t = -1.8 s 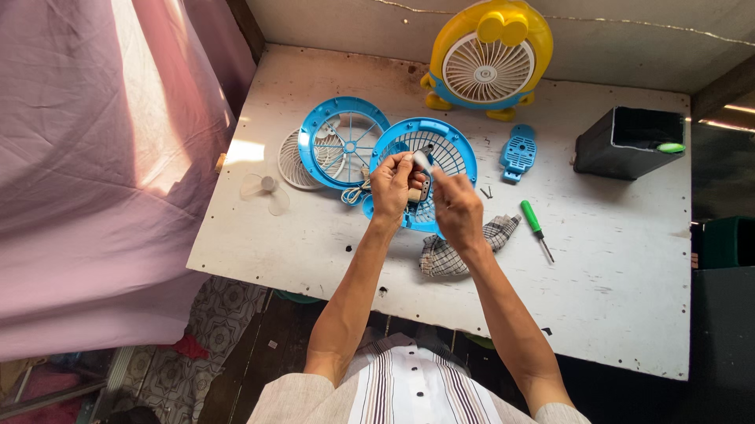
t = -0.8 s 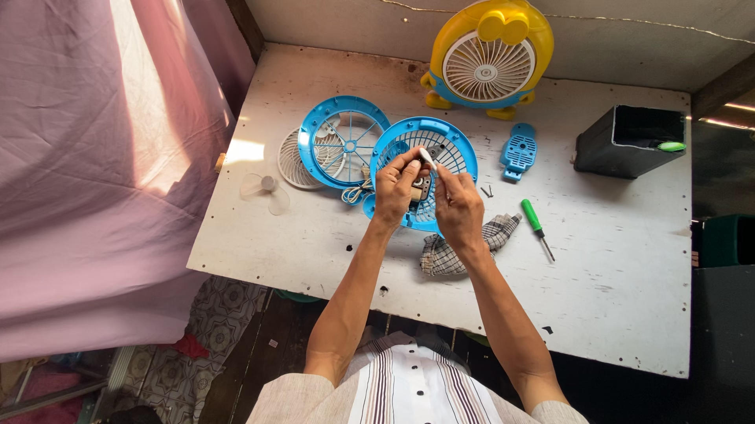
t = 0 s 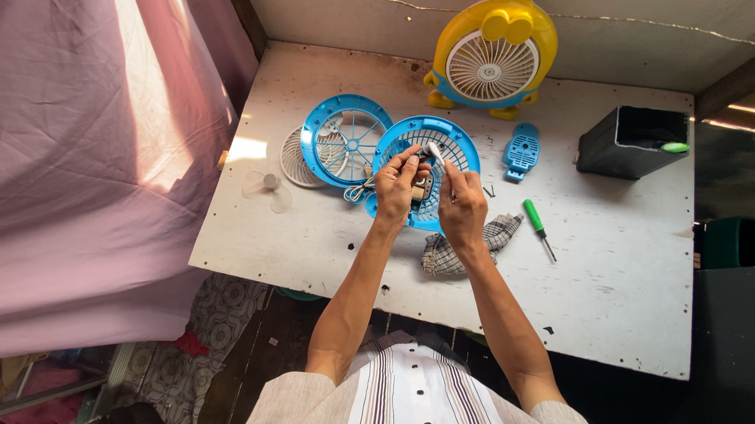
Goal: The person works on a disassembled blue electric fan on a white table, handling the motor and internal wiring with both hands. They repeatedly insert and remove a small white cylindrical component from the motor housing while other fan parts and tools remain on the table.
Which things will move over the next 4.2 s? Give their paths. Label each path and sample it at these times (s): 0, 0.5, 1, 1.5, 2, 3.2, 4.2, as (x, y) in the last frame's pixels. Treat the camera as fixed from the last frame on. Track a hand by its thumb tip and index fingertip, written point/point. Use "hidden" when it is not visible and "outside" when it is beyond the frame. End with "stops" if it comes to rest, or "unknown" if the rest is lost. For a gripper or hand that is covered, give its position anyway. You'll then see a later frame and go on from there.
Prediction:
white toothbrush: (441, 161) (445, 161) (428, 169) (428, 166) (432, 166) (446, 160) (444, 165)
left hand: (413, 159)/(419, 149) (411, 160)/(418, 150) (417, 159)/(422, 147) (417, 161)/(420, 146) (415, 161)/(419, 148) (419, 164)/(417, 148) (423, 173)/(426, 155)

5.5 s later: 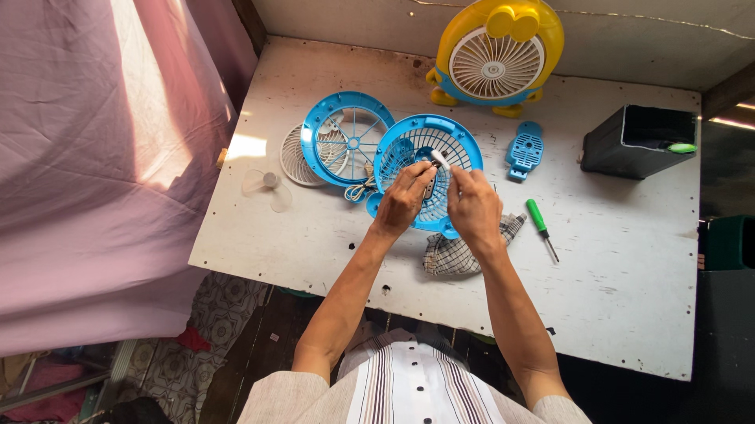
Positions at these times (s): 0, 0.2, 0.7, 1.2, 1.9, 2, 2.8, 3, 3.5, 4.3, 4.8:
left hand: (428, 183)/(434, 168) (429, 184)/(435, 171) (425, 169)/(427, 156) (412, 158)/(419, 150) (412, 157)/(423, 162) stops
right hand: (452, 180)/(453, 171) (448, 182)/(448, 173) (446, 179)/(448, 166) (435, 182)/(437, 166) (439, 182)/(440, 166) (445, 179)/(447, 165) (446, 178)/(450, 165) (447, 175)/(451, 161) (446, 177)/(450, 162) (449, 174)/(453, 159) (439, 179)/(439, 165)

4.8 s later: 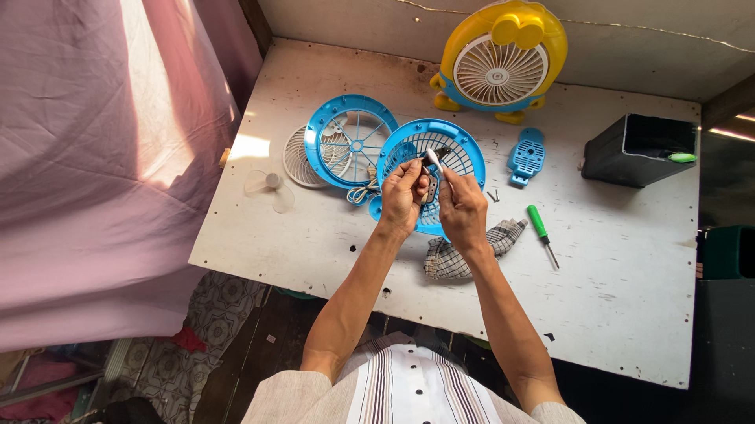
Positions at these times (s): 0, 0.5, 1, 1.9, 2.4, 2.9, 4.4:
white toothbrush: (439, 166) (431, 173) (435, 171) (431, 171) (429, 172) (426, 177) (440, 169)

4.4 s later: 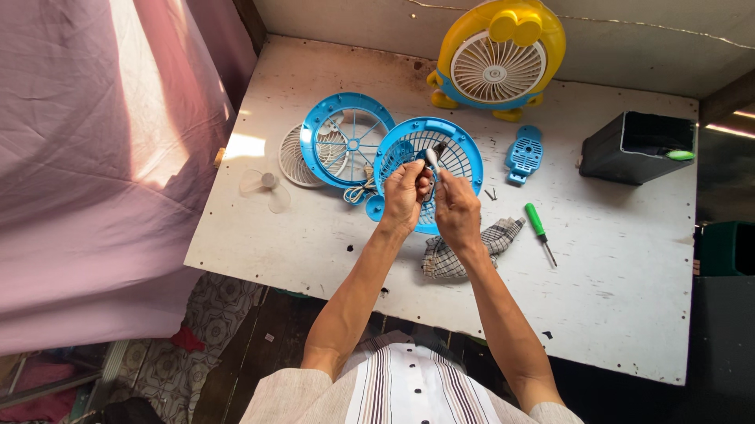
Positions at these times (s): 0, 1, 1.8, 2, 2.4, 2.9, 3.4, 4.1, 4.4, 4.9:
white toothbrush: (436, 168) (442, 179) (453, 177) (465, 176) (445, 184) (441, 184) (443, 178) (436, 185) (437, 175) (471, 172)
dark metal motor bearing bracket: (434, 153) (446, 161) (448, 163) (445, 165) (444, 163) (436, 157) (439, 153) (431, 152) (435, 152) (456, 149)
left hand: (419, 161)/(422, 169) (430, 167)/(433, 174) (434, 171)/(437, 176) (433, 171)/(436, 177) (432, 170)/(436, 174) (426, 167)/(434, 169) (428, 167)/(437, 171) (425, 162)/(433, 166) (425, 164)/(432, 166) (449, 156)/(451, 157)
right hand: (437, 182)/(439, 168) (444, 192)/(445, 179) (453, 192)/(455, 180) (463, 190)/(466, 177) (448, 196)/(448, 185) (441, 200)/(438, 188) (442, 190)/(441, 181) (435, 200)/(435, 194) (437, 187)/(438, 179) (467, 187)/(468, 183)

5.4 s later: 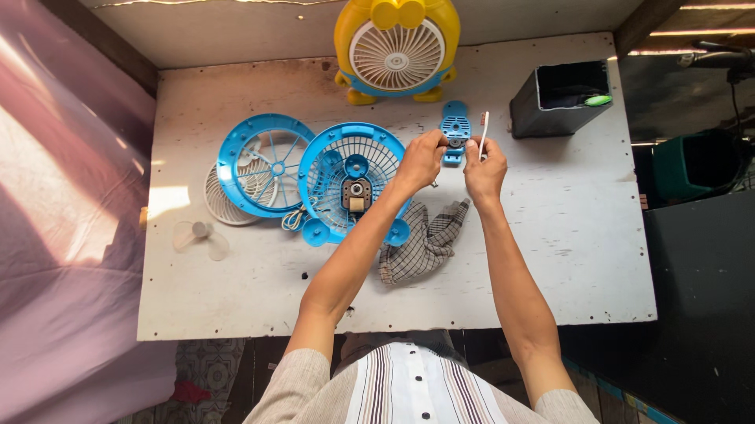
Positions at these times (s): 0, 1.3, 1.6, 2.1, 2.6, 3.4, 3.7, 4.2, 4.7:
white toothbrush: (484, 134) (465, 136) (462, 136) (465, 137) (421, 161) (353, 205) stops
silver motor rotor with shaft: (356, 188) (356, 188) (356, 188) (356, 188) (356, 188) (356, 188) (353, 206) (349, 203) (344, 204)
left hand: (446, 147)/(444, 142) (432, 143)/(437, 131) (432, 144)/(435, 133) (434, 133)/(438, 119) (371, 154)/(372, 147) (351, 221)/(337, 193) (343, 206)/(344, 201) stops
right hand: (470, 141)/(470, 141) (456, 146)/(460, 137) (455, 147)/(458, 137) (460, 144)/(459, 141) (414, 172)/(415, 165) (353, 216)/(354, 205) (356, 211)/(358, 207) (353, 209)/(355, 199) (344, 216)/(348, 204)

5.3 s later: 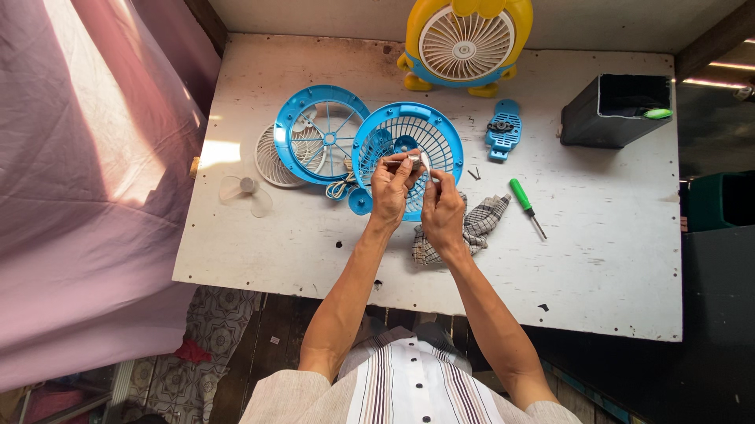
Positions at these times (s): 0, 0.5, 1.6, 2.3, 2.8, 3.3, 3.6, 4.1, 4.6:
white toothbrush: (429, 171) (423, 169) (410, 176) (414, 172) (414, 169) (409, 172) (411, 169) (409, 168) (406, 172)
left hand: (408, 159)/(410, 154) (399, 161)/(404, 159) (391, 160)/(399, 165) (390, 157)/(409, 158) (385, 158)/(399, 155) (383, 155)/(398, 150) (384, 156)/(405, 156) (387, 155)/(402, 156) (384, 152)/(400, 149)
right hand: (428, 183)/(430, 175) (425, 181)/(425, 173) (412, 183)/(412, 175) (415, 184)/(416, 172) (414, 180)/(416, 170) (410, 182)/(411, 170) (413, 181)/(413, 169) (411, 181)/(411, 171) (410, 186)/(411, 173)

